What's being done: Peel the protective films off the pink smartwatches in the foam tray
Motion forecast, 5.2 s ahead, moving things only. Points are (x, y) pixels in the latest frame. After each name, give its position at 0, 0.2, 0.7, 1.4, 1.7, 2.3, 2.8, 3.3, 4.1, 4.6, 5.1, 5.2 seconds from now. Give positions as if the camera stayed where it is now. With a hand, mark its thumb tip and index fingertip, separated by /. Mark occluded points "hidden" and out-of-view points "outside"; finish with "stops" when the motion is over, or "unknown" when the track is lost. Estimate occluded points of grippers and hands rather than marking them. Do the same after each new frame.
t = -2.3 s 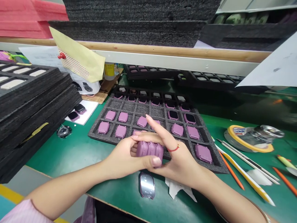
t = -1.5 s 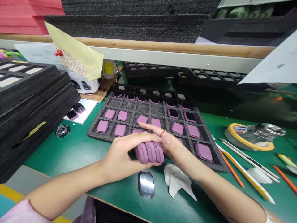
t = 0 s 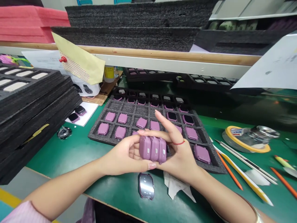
pink smartwatch: (162, 151) (161, 151) (156, 153) (154, 152) (154, 154) (153, 156) (152, 153) (151, 153) (152, 154) (154, 153) (147, 152) (145, 153)
pink smartwatch: (155, 149) (154, 149) (149, 148) (146, 151) (146, 153) (144, 155) (144, 152) (143, 153) (144, 153) (146, 152) (136, 152) (136, 154)
pink smartwatch: (145, 147) (145, 146) (141, 147) (137, 152) (137, 154) (136, 155) (135, 152) (135, 153) (136, 154) (138, 154) (129, 150) (128, 150)
left hand: (160, 168)/(157, 147) (158, 158)/(156, 146) (158, 158)/(153, 148) (161, 167)/(159, 142) (158, 166)/(159, 144) (158, 168)/(158, 148) (156, 163)/(158, 147) (155, 163)/(157, 147) (157, 164)/(158, 146) (156, 163)/(161, 148) (144, 134)/(154, 145) (144, 134)/(152, 145)
right hand: (139, 159)/(156, 112) (139, 159)/(154, 113) (138, 159)/(152, 116) (168, 139)/(158, 112) (163, 128)/(151, 116) (150, 146)/(136, 134) (150, 156)/(137, 131) (151, 160)/(136, 130) (151, 155)/(137, 131) (136, 161)/(140, 120) (140, 162)/(140, 141) (142, 165)/(149, 157)

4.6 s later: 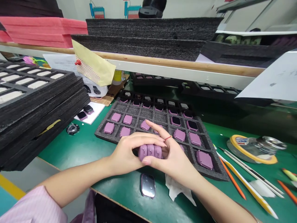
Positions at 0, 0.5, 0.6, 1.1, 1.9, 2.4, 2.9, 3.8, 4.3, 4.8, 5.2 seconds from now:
pink smartwatch: (158, 152) (152, 150) (150, 151) (146, 151) (145, 148) (145, 149) (146, 149) (148, 146) (158, 122) (162, 115) (162, 116)
pink smartwatch: (150, 151) (141, 150) (141, 151) (135, 152) (134, 149) (134, 150) (135, 150) (136, 146) (138, 143) (146, 147) (146, 146)
pink smartwatch: (142, 152) (135, 147) (134, 147) (131, 152) (129, 151) (130, 151) (130, 152) (132, 149) (132, 145) (135, 150) (136, 151)
left hand: (160, 161)/(165, 147) (150, 133)/(158, 145) (150, 133)/(156, 144) (141, 129)/(156, 143) (141, 127)/(157, 146) (141, 127)/(156, 146) (143, 129)/(155, 145) (142, 125)/(150, 145) (144, 127)/(146, 137) (145, 128)/(156, 143) (144, 129)/(152, 144)
right hand: (142, 157)/(146, 121) (145, 159)/(145, 139) (146, 161)/(153, 155) (157, 153)/(161, 131) (144, 165)/(147, 126) (175, 136)/(176, 135) (167, 168)/(149, 161) (145, 155)/(148, 134) (156, 128)/(157, 116) (161, 119)/(158, 114) (146, 156)/(151, 154)

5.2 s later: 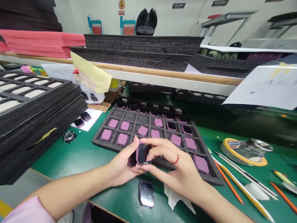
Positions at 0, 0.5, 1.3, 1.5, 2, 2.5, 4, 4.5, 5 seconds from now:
pink smartwatch: (143, 154) (147, 157) (146, 159) (147, 159) (146, 158) (145, 159) (143, 118) stops
pink smartwatch: (133, 159) (134, 161) (133, 163) (133, 163) (134, 163) (132, 162) (146, 156) (146, 158) (147, 158)
left hand: (140, 136)/(149, 151) (144, 139)/(155, 152) (141, 138)/(158, 152) (142, 139)/(159, 152) (143, 140)/(155, 158) (143, 137)/(153, 157) (145, 138)/(153, 155) (144, 136)/(160, 152) (146, 136)/(155, 157)
right hand: (143, 163)/(148, 161) (162, 152)/(164, 159) (152, 163)/(154, 133) (176, 152)/(175, 148) (149, 175)/(141, 162) (143, 170)/(145, 148) (147, 159)/(150, 162) (171, 140)/(177, 133) (156, 173)/(145, 168)

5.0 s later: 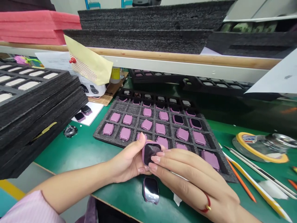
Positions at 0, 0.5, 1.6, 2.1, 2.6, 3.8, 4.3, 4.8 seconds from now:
pink smartwatch: (152, 154) (150, 156) (131, 108) stops
stack of pink smartwatches: hidden hidden hidden (192, 111) (193, 103) (172, 104) (163, 123) (162, 152)
pink smartwatch: (178, 120) (178, 120) hidden hidden hidden hidden (173, 124) (175, 157)
left hand: (152, 131)/(161, 154) (147, 130)/(162, 150) (178, 177)/(163, 186) (156, 175)/(165, 176) (146, 171)/(162, 159) (147, 171)/(159, 161) (146, 133)/(154, 133) (153, 135)/(166, 146)
right hand: (163, 172)/(151, 168) (146, 169)/(150, 142) (162, 111)/(162, 107) (185, 115)/(184, 110) (189, 108)/(188, 103) (167, 106)/(169, 103) (151, 127)/(155, 108) (147, 159)/(159, 126)

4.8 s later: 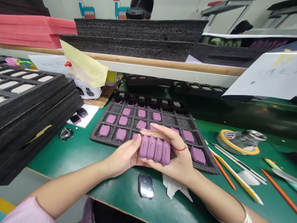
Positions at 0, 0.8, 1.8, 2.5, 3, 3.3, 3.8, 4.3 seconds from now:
stack of pink smartwatches: (155, 149) (155, 151) (147, 152) (149, 159) (154, 153) stops
pink smartwatch: (166, 153) (166, 154) (157, 154) (160, 159) (165, 155) (163, 156) (166, 156) (166, 156)
left hand: (146, 134)/(159, 144) (145, 135)/(155, 149) (164, 167)/(156, 155) (159, 169)/(161, 148) (166, 186)/(150, 125) (163, 164)/(160, 144) (164, 177)/(157, 141) (154, 155)/(154, 145)
right hand: (142, 157)/(151, 125) (143, 158)/(155, 121) (137, 164)/(144, 124) (156, 138)/(139, 127) (139, 164)/(159, 115) (139, 163)/(155, 118) stops

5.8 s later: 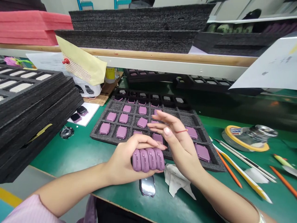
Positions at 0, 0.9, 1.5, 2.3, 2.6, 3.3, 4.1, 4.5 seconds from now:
stack of pink smartwatches: (148, 160) (149, 150) (140, 146) (141, 152) (141, 152) (136, 150) (136, 144) (142, 149)
pink smartwatch: (160, 160) (159, 153) (148, 146) (148, 153) (147, 153) (147, 152) (162, 111) hidden
left hand: (163, 176)/(156, 146) (164, 176)/(149, 124) (141, 135)/(153, 141) (136, 136)/(153, 141) (136, 136)/(152, 142) (139, 141)/(149, 139) (144, 135)/(148, 139) (144, 131)/(155, 142)
right hand: (165, 128)/(158, 113) (139, 157)/(152, 113) (152, 147)/(157, 152) (164, 153)/(171, 128) unknown

